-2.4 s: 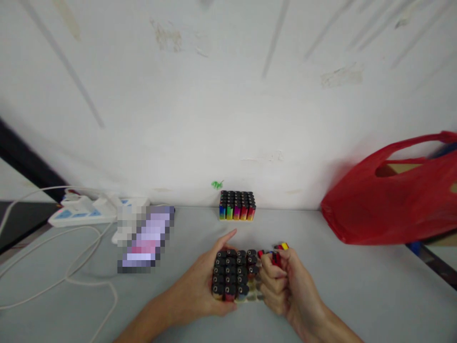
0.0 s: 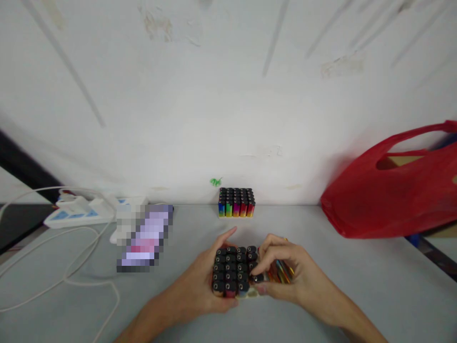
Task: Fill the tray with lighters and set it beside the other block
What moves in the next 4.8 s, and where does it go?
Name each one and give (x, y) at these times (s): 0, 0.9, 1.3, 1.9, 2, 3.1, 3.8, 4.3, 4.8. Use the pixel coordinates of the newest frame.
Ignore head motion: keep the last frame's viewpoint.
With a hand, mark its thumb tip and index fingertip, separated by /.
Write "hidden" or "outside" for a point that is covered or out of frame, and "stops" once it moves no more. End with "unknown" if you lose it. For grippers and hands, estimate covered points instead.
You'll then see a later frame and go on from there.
red and gold lighter: hidden (271, 256) (280, 242) (287, 246) (287, 248) (282, 255) (282, 254) (280, 250) (276, 270)
right hand: (253, 290)/(254, 280) (268, 258)/(271, 258) (273, 234)/(278, 243) (283, 227)/(289, 259) (281, 229)/(289, 261) (275, 239)/(286, 270) (275, 240)/(286, 269) (275, 229)/(270, 254) (269, 258)/(270, 268)

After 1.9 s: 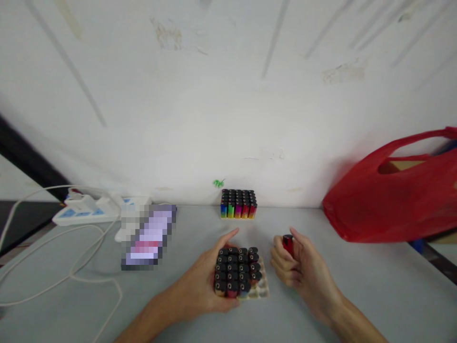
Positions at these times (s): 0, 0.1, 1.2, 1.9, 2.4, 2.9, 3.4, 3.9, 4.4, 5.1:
red and gold lighter: (288, 248) (288, 249) (283, 256) (283, 255) (281, 251) (278, 270) (260, 285) stops
right hand: (285, 228)/(290, 260) (282, 230)/(290, 262) (277, 240)/(287, 271) (276, 241)/(287, 270) (277, 231)/(271, 255) (270, 258)/(271, 268) (254, 293)/(256, 285) (254, 297)/(258, 287) (260, 268)/(259, 265) (283, 244)/(292, 253)

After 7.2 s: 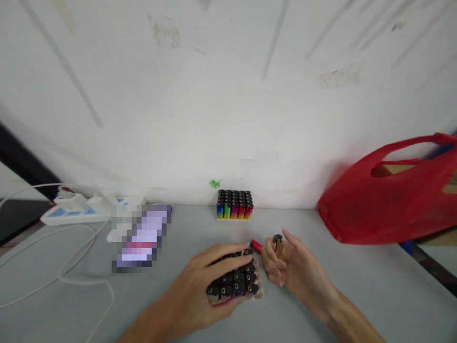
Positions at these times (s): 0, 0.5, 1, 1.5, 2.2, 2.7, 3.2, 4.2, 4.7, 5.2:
gold and silver lighter: (277, 246) (280, 251) (280, 250) (278, 248) (279, 247) (268, 251) (263, 269) (265, 289) stops
blue and gold lighter: (282, 279) (282, 279) (282, 279) (282, 279) (282, 279) (282, 279) (282, 279) (282, 279) (281, 284) (270, 250)
right hand: (277, 233)/(277, 261) (273, 239)/(284, 265) (275, 239)/(285, 265) (275, 234)/(281, 264) (277, 231)/(281, 264) (267, 239)/(255, 246) (259, 251)/(255, 249) (266, 248)/(274, 263) (273, 274)/(278, 274) (277, 234)/(273, 242)

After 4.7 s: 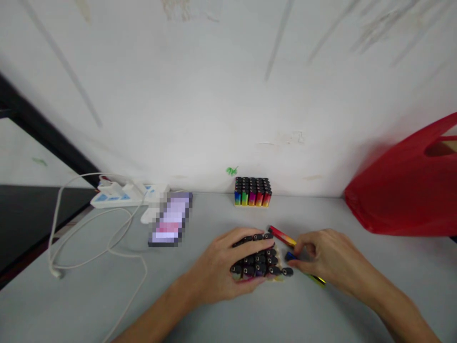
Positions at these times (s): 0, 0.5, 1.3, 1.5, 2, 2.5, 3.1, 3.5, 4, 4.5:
blue and gold lighter: (304, 268) (297, 233) (304, 233) (308, 234) (304, 237) (303, 235) (301, 233) (288, 239) (280, 251) (283, 260)
right hand: (293, 259)/(297, 259) (298, 220)/(294, 228) (298, 215)/(301, 245) (301, 218)/(314, 249) (296, 225)/(310, 251) (299, 222)/(310, 249) (296, 218)/(296, 243) (283, 225)/(276, 238) (278, 238)/(276, 243) (279, 255)/(285, 261)

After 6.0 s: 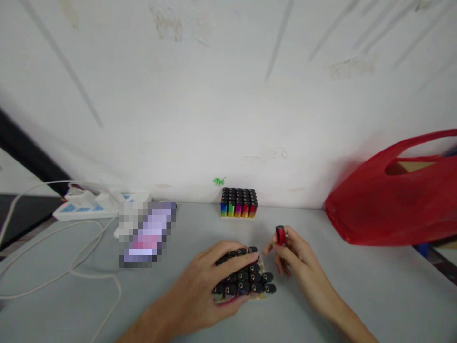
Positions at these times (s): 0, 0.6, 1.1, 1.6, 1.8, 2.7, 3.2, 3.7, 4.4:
red and yellow lighter: (281, 241) (289, 248) (290, 249) (285, 251) (283, 253) (264, 254) (266, 265) (266, 268) hidden
left hand: (240, 292)/(260, 257) (238, 294)/(257, 253) (238, 293)/(256, 252) (240, 293)/(257, 252) (238, 293)/(256, 252) (238, 291)/(257, 253) (239, 293)/(257, 252) (241, 295)/(253, 247) (235, 316)/(241, 230)
right hand: (272, 241)/(273, 246) (283, 232)/(293, 264) (283, 234)/(293, 264) (279, 237)/(289, 266) (276, 242)/(289, 269) (263, 246)/(259, 246) (264, 255)/(266, 267) (267, 253)/(263, 259) (252, 309)/(248, 260)

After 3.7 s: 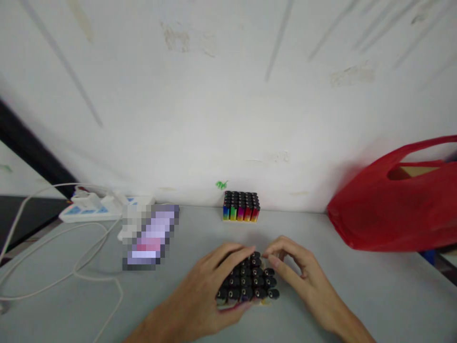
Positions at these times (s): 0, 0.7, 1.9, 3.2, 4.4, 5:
tray of lighters: (246, 279) (243, 276) (244, 278) (248, 280) (257, 266) (265, 250)
left hand: (243, 299)/(256, 251) (238, 321)/(244, 234) (237, 312)/(246, 240) (238, 314)/(246, 239) (236, 294)/(237, 230) (226, 249)/(220, 218)
right hand: (270, 256)/(265, 262) (254, 313)/(250, 263) (257, 310)/(251, 268) (262, 313)/(257, 273) (268, 294)/(260, 250) (273, 272)/(269, 234)

